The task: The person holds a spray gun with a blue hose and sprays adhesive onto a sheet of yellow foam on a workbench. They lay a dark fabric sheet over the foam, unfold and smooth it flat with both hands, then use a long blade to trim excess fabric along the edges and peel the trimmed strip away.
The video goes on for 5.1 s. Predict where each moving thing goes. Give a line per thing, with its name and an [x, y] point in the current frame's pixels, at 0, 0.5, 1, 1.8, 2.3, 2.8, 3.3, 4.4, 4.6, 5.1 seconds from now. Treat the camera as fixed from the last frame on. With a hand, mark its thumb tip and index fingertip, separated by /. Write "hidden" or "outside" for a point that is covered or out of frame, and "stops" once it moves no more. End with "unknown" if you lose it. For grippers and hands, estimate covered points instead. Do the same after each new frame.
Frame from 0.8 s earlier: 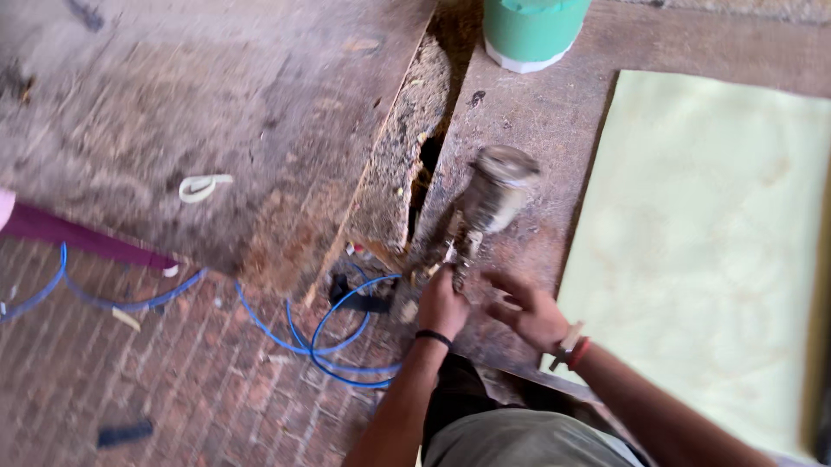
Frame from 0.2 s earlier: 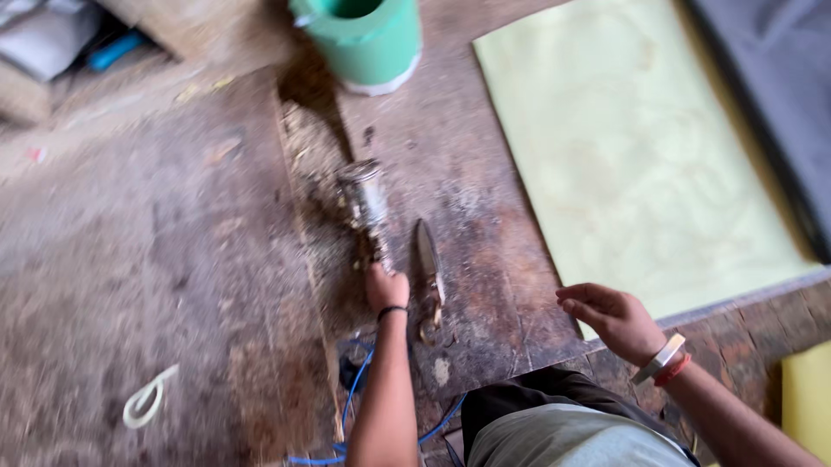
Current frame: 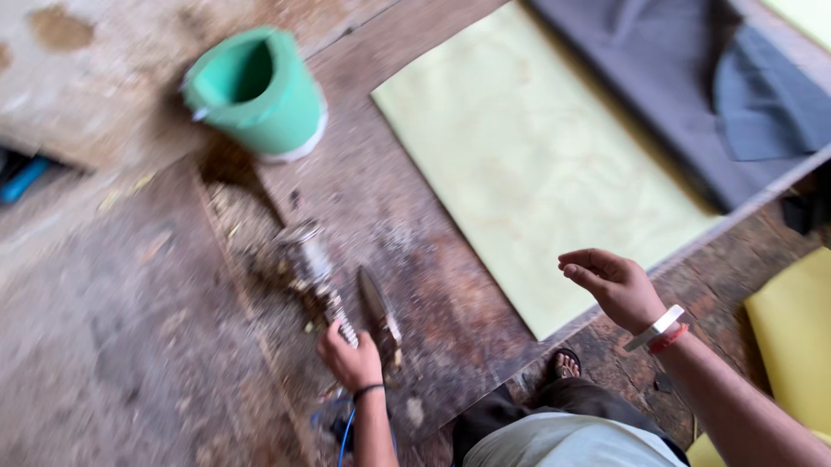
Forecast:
metal spray gun with blue hose: [313, 270] [292, 269] stops
dark grey fabric sheet: [682, 84] [682, 84] [682, 84] [675, 60] [713, 4] [684, 28] [662, 64] [597, 124] [591, 120] [597, 126]
left hand: [362, 328]/[342, 318] [553, 273]/[550, 254] [651, 214]/[640, 200] [748, 119]/[739, 116] outside [760, 106]/[780, 84] [602, 241]/[613, 233] [498, 305]/[492, 312] stops
right hand: [568, 272]/[561, 262] [828, 260]/[798, 243] outside outside/[806, 87] outside outside outside [545, 10]/[471, 41] [516, 10]/[448, 42] [511, 71]/[463, 86]

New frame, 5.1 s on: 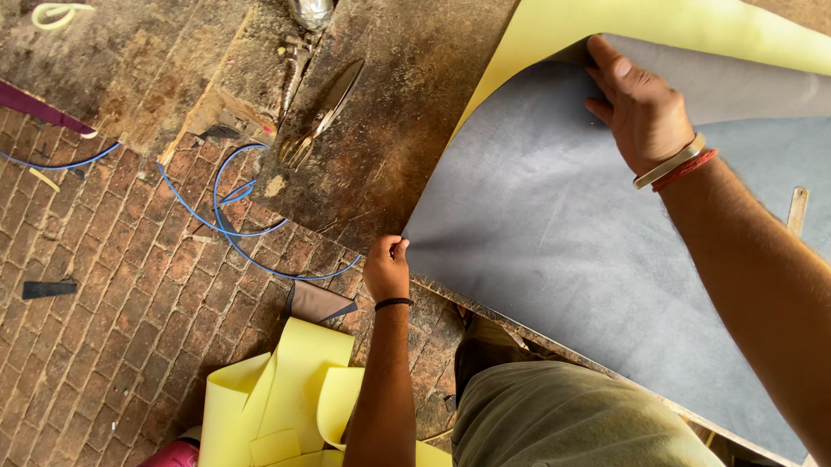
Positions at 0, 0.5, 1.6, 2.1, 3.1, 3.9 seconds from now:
dark grey fabric sheet: [636, 227] [627, 258] [669, 229] [681, 195] [658, 187] [658, 187]
left hand: [404, 239]/[396, 237] [584, 260]/[581, 214] [615, 149]/[611, 131] [592, 121]/[587, 81] [577, 17]/outside [571, 27]/outside
right hand: [620, 62]/[596, 39] [603, 133]/[585, 103] [604, 218]/[640, 188] [647, 75]/[685, 46] [577, 68]/[593, 30] [714, 62]/[769, 27]

